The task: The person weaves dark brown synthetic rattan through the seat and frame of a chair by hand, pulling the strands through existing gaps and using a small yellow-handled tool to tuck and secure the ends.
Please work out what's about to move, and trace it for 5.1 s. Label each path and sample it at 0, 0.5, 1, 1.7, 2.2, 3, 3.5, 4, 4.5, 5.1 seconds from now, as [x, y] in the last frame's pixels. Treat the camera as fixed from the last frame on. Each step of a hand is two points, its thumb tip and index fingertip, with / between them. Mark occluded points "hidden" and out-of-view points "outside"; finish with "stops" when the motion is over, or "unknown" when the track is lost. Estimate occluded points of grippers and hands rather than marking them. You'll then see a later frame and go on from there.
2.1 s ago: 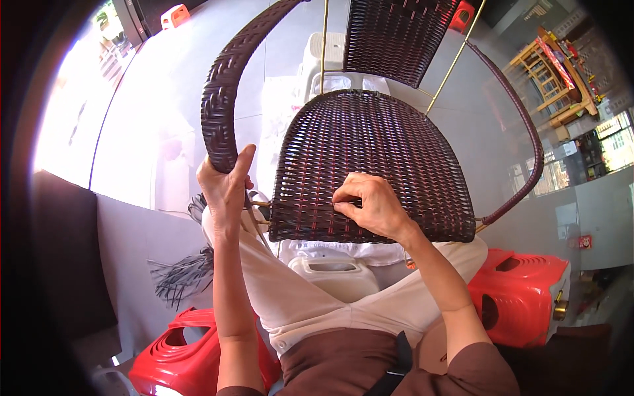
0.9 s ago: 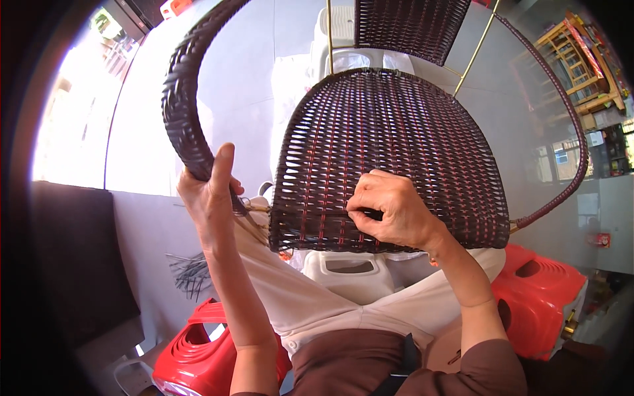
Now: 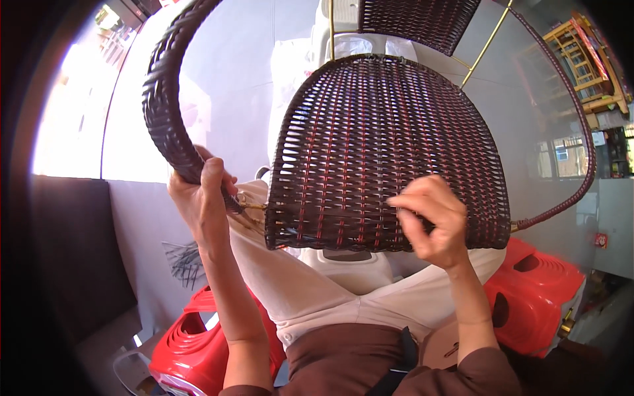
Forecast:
dark brown woven rattan chair: [386, 137] [382, 124] [391, 130] [384, 122] stops
dark gray rattan strand: hidden hidden hidden [591, 317] [567, 330] [600, 313] [479, 265] [397, 133] [368, 144] [374, 134]
left hand: [210, 149]/[216, 160] [210, 117]/[215, 145] [193, 137]/[201, 165] [195, 96]/[214, 112] [277, 105]/[283, 111] [246, 170]/[238, 143] [409, 288]/[414, 286] [341, 251]/[356, 252] [350, 244]/[366, 243] [351, 244]/[367, 243]
right hand: [404, 213]/[399, 204] [416, 219]/[426, 196] [418, 224]/[420, 204] [468, 252]/[493, 238] [553, 341]/[553, 344] [591, 319]/[591, 315] [475, 247]/[465, 244] [388, 61]/[380, 69] [358, 59]/[357, 67] [377, 53]/[389, 44]

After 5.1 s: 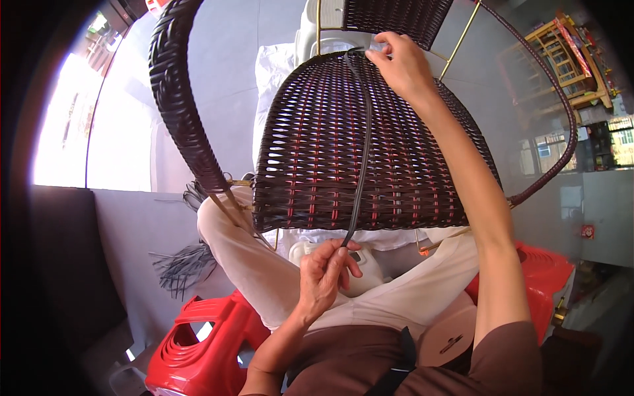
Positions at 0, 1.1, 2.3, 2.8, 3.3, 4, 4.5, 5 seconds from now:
dark brown woven rattan chair: [365, 124] [368, 119] [372, 81] [376, 80] [369, 82] stops
dark gray rattan strand: [368, 144] [403, 138] [378, 91] [391, 93] [382, 82] [355, 118] [356, 120] [347, 121]
left hand: [341, 248]/[356, 247] [327, 230]/[319, 203] [325, 158]/[330, 136] [314, 155]/[327, 136] [312, 158]/[325, 137] [316, 160]/[327, 141] [316, 161]/[327, 141] [314, 164]/[316, 147]
right hand: [364, 61]/[375, 51] [393, 194]/[398, 188] [370, 122]/[372, 123] [366, 135]/[372, 131] [359, 129]/[364, 126] [353, 137]/[355, 125] [353, 138]/[355, 127] [347, 137]/[351, 125]

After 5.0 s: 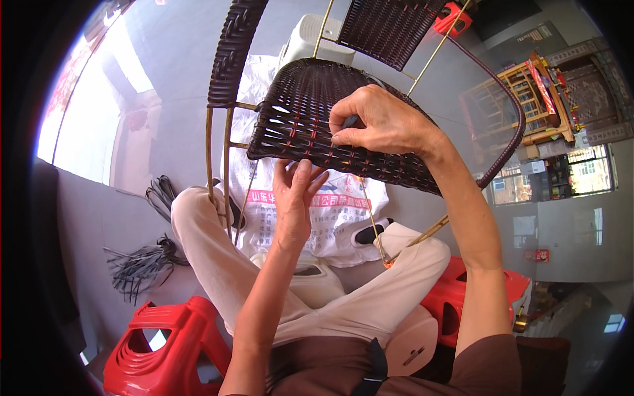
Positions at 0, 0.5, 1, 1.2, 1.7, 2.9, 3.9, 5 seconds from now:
dark brown woven rattan chair: [352, 102] [370, 104] [377, 108] [372, 107] [368, 107] [370, 106] [372, 110] [380, 117]
dark gray rattan strand: [353, 121] [397, 96] [400, 100] [400, 96] [399, 101] [399, 100] [406, 113] [411, 115]
left hand: [303, 163]/[302, 150] [318, 152]/[320, 140] [315, 149]/[321, 141] [314, 149]/[321, 141] [312, 151]/[322, 144] [314, 148]/[321, 142] [323, 172]/[320, 160] [319, 159]/[314, 157]
right hand: [340, 140]/[343, 131] [337, 141]/[338, 130] [334, 144]/[329, 134] [337, 138]/[338, 130] [335, 139]/[338, 131] [338, 137]/[339, 131] [340, 140]/[338, 136] [341, 126]/[343, 121]

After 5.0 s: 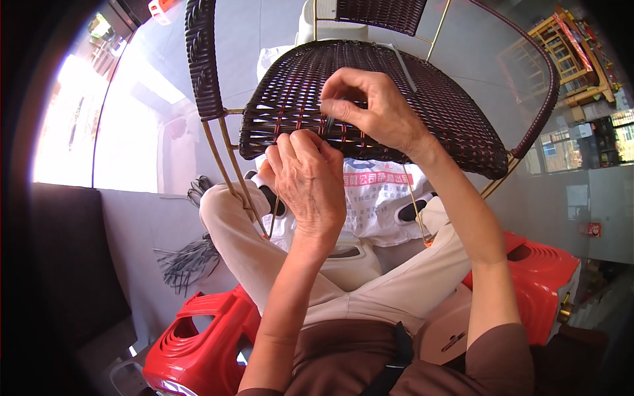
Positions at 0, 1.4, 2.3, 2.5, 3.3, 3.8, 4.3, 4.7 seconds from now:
dark brown woven rattan chair: [365, 89] [355, 82] [331, 79] stops
dark gray rattan strand: [408, 79] [343, 99] [322, 89] [321, 88] [313, 86] stops
left hand: [318, 144]/[311, 144] [324, 170]/[324, 179] [349, 199]/[342, 203] [331, 186]/[323, 183] [316, 143]/[315, 138] stops
right hand: [327, 107]/[331, 102] [371, 77]/[371, 76] [351, 191]/[347, 183] [349, 171]/[347, 166] [338, 127]/[344, 122] [340, 128]/[345, 122] [338, 128]/[343, 122] [333, 129]/[339, 123]

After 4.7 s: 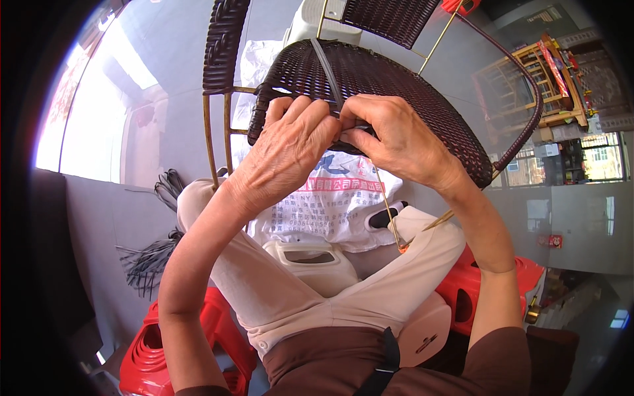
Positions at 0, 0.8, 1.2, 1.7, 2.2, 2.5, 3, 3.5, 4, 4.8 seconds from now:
left hand: [326, 140]/[327, 134] [323, 141]/[326, 134] [324, 141]/[328, 134] [324, 142]/[329, 135] [324, 143]/[329, 134] [323, 143]/[333, 131] [317, 171]/[317, 161] [327, 161]/[330, 155] [326, 161]/[326, 153] [326, 160]/[323, 152]
right hand: [347, 132]/[354, 126] [367, 133]/[355, 128] [369, 120]/[367, 120] [359, 127]/[360, 129] [354, 124]/[352, 118] [351, 128]/[346, 117] [347, 127]/[352, 128] [339, 135]/[340, 128] [348, 134]/[349, 127] [345, 141]/[347, 129]

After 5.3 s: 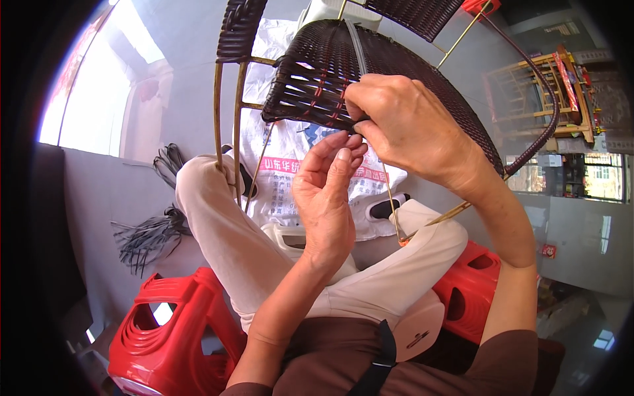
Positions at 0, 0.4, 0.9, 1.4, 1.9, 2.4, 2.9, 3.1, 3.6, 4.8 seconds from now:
dark brown woven rattan chair: [374, 67] [370, 66] [364, 65] [354, 62] [353, 64] [357, 63] [362, 63] [359, 63] [361, 66] [389, 100]
left hand: [344, 150]/[343, 133] [358, 159]/[354, 135] [367, 164]/[359, 135] [386, 175]/[362, 136] [396, 179]/[363, 136] [402, 181]/[366, 136] [407, 186]/[370, 135] [423, 192]/[384, 139] [387, 177]/[355, 139] [336, 122]/[350, 110]
right hand: [366, 119]/[367, 109] [370, 117]/[370, 108] [373, 116]/[370, 109] [374, 108]/[366, 105] [378, 110]/[367, 104] [381, 114]/[371, 101] [376, 113]/[370, 104] [380, 114]/[379, 110] [371, 114]/[370, 108] [373, 104]/[361, 97]

